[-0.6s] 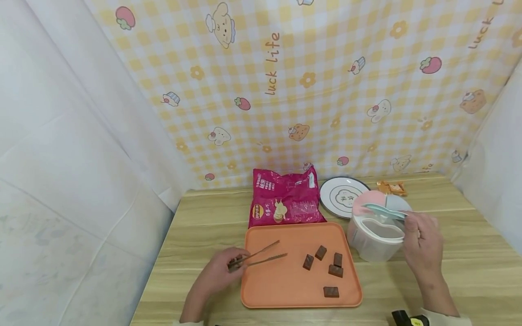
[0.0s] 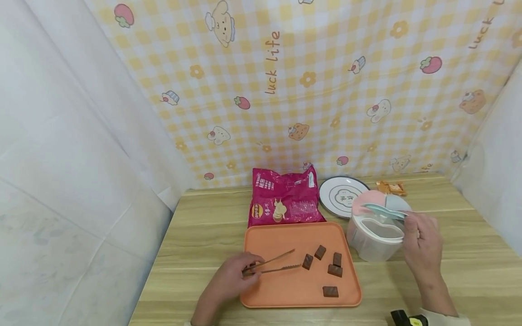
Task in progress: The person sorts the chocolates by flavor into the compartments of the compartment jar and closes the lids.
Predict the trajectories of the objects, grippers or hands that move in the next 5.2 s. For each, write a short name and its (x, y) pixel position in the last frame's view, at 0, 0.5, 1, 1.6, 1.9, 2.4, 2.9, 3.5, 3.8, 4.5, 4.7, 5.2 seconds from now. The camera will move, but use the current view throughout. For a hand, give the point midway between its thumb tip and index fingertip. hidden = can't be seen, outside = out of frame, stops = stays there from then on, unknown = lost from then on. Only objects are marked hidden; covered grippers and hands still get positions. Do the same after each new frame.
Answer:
metal tongs: (271, 264) (278, 267) (280, 267) (277, 264) (279, 259) (309, 256) (329, 244) (348, 236) (348, 239) (347, 238) (346, 239) (323, 251)
brown chocolate piece: (308, 262) (308, 262) (309, 260) (306, 255) (308, 248) (346, 245) (366, 232) (386, 223) (386, 230) hidden hidden hidden
left hand: (260, 272) (268, 273) (268, 274) (265, 273) (266, 268) (294, 262) (310, 251) (329, 242) (330, 244) (330, 244) (329, 244) (315, 255)

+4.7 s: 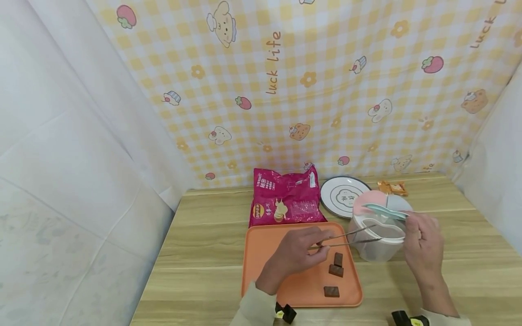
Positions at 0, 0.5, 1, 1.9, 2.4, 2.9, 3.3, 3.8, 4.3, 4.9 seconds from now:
metal tongs: (347, 239) (324, 250) (309, 266) (301, 285) (299, 284) (299, 278) (306, 265) (324, 251) (340, 238) (349, 237)
brown chocolate piece: (331, 292) (331, 292) (331, 292) (331, 292) (329, 287) (330, 280) (339, 262) (361, 243) (377, 229) (386, 230)
left hand: (329, 244) (316, 255) (295, 271) (286, 288) (287, 288) (286, 282) (291, 270) (309, 257) (325, 243) (333, 240)

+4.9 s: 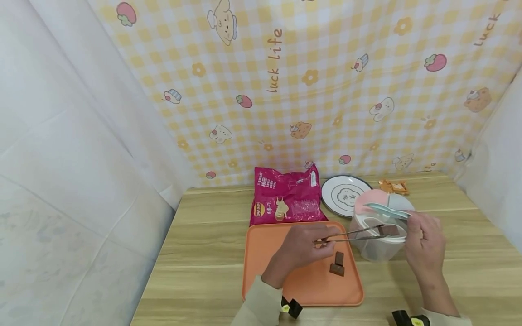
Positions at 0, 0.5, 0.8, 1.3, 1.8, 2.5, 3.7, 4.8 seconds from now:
metal tongs: (351, 236) (350, 238) (345, 239) (326, 241) (309, 246) (299, 255) (297, 253) (301, 242)
brown chocolate piece: (322, 251) (322, 251) (322, 251) (322, 251) (322, 251) (322, 251) (323, 247) (336, 230)
left hand: (335, 240) (335, 241) (333, 241) (313, 246) (296, 252) (286, 260) (285, 259) (286, 249)

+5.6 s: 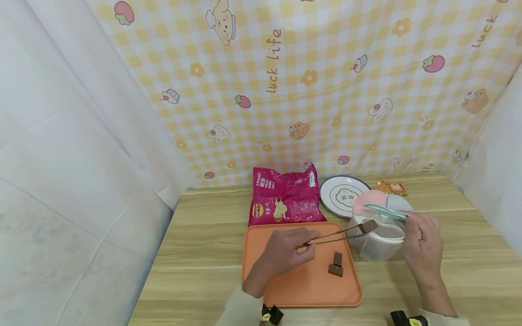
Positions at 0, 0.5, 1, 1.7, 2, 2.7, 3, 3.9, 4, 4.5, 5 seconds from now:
metal tongs: (331, 237) (349, 237) (350, 238) (348, 238) (342, 242) (308, 263) (300, 268) (303, 269) (303, 269) (307, 269) (311, 269)
brown chocolate piece: (369, 226) (387, 229) (389, 230) hidden hidden hidden hidden hidden hidden hidden hidden
left hand: (315, 243) (331, 241) (333, 242) (331, 242) (326, 246) (294, 267) (287, 271) (290, 275) (290, 274) (293, 273) (296, 273)

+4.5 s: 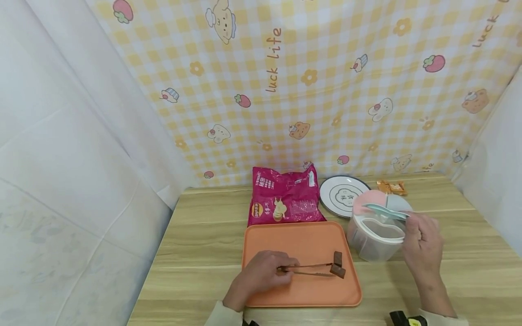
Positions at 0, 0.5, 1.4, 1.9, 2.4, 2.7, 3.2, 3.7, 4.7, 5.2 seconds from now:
metal tongs: (307, 269) (311, 270) (315, 269) (315, 268) (312, 256) (317, 248) (335, 235) (343, 236) (343, 236) (336, 239)
brown chocolate piece: (338, 271) (341, 272) (344, 272) (345, 270) (349, 255) (357, 243) (377, 227) (385, 229) hidden hidden
left hand: (293, 273) (295, 273) (301, 272) (300, 271) (298, 260) (303, 252) (319, 239) (327, 239) (329, 239) (322, 242)

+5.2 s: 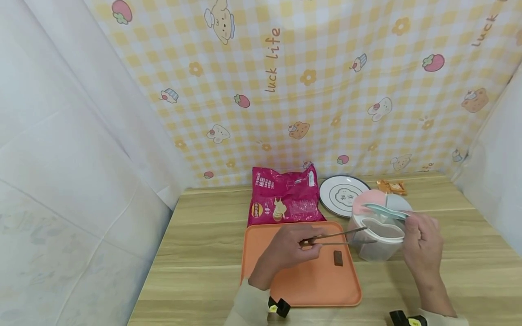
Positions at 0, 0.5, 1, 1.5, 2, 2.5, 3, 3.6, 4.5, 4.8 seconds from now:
metal tongs: (335, 239) (317, 247) (310, 253) (313, 255) (313, 256) (313, 256) (312, 253) (316, 246) (338, 235) (340, 237)
brown chocolate piece: (338, 258) (338, 258) (338, 258) (338, 258) (338, 258) (338, 256) (339, 253) (349, 241) (373, 223) (374, 226)
left hand: (321, 242) (303, 250) (297, 257) (300, 257) (299, 258) (300, 259) (299, 257) (302, 249) (325, 240) (328, 243)

